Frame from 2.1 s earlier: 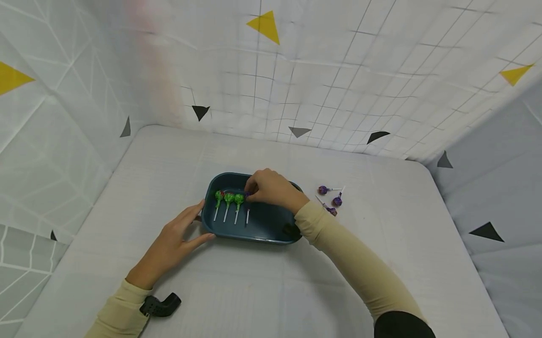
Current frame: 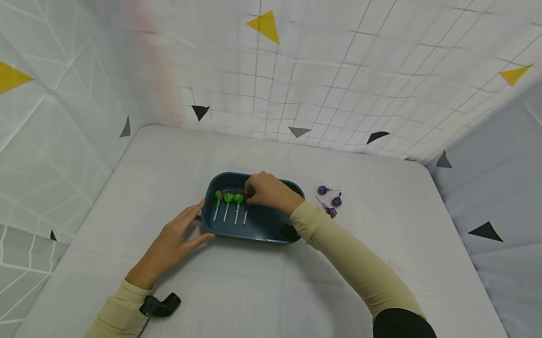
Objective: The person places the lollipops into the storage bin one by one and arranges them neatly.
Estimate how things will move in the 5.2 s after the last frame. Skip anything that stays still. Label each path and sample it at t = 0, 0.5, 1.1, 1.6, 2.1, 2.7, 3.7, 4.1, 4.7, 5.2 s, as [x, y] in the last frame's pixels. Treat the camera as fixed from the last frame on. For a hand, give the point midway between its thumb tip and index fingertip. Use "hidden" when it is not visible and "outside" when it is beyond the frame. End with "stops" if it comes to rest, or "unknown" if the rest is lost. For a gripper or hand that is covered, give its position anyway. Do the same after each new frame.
right hand: [251, 200] [251, 200] [251, 201] [251, 201] [254, 198] [267, 190] [305, 190] [321, 198] [336, 211] [335, 213]

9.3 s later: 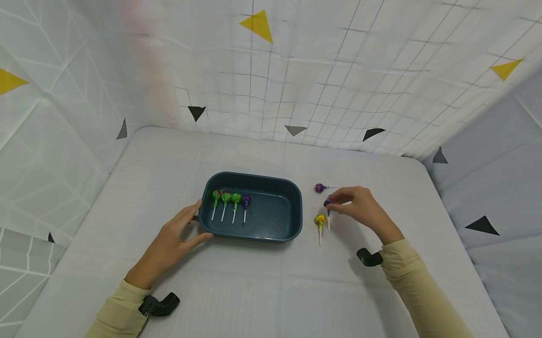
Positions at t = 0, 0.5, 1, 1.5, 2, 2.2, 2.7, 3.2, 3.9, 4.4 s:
purple lollipop: [328, 209] [323, 207] [316, 206] [309, 204] [303, 204] [301, 204] [295, 202] [290, 200] [281, 199] [276, 199]
right hand: [333, 205] [328, 203] [322, 201] [315, 199] [308, 200] [306, 200] [299, 196] [294, 196] [286, 195] [280, 196]

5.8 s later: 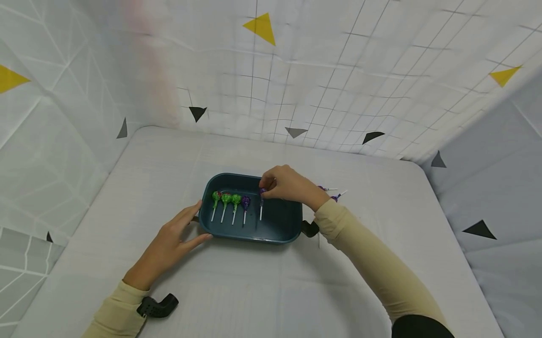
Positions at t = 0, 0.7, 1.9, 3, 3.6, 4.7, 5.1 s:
purple lollipop: [262, 199] [257, 205] stops
right hand: [266, 194] [260, 197] [258, 202] [262, 199] [280, 194] [329, 199] [338, 199]

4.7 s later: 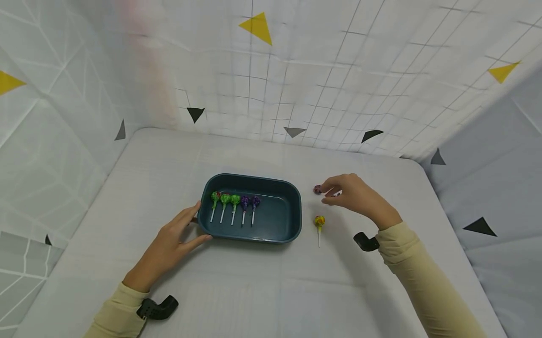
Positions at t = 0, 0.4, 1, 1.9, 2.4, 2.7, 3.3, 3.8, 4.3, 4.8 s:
purple lollipop: [332, 197] [333, 199] [332, 200] [329, 205] [329, 205] [329, 205] [328, 202] [325, 199] [319, 200] [313, 201]

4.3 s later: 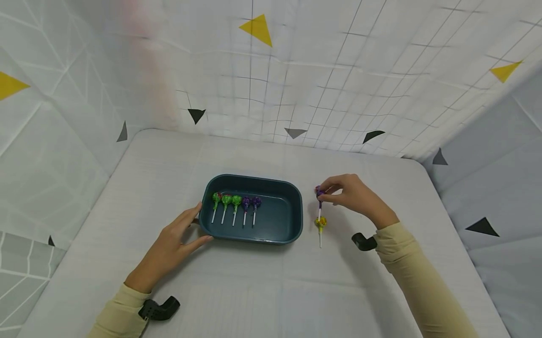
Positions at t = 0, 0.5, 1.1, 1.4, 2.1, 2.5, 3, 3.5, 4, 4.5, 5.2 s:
purple lollipop: [320, 201] [314, 202] [303, 204] [300, 204] [292, 205] [285, 205] [276, 207] [273, 210] [267, 211] stops
right hand: [324, 197] [319, 198] [307, 200] [304, 200] [296, 201] [288, 200] [280, 200] [277, 203] [272, 203] stops

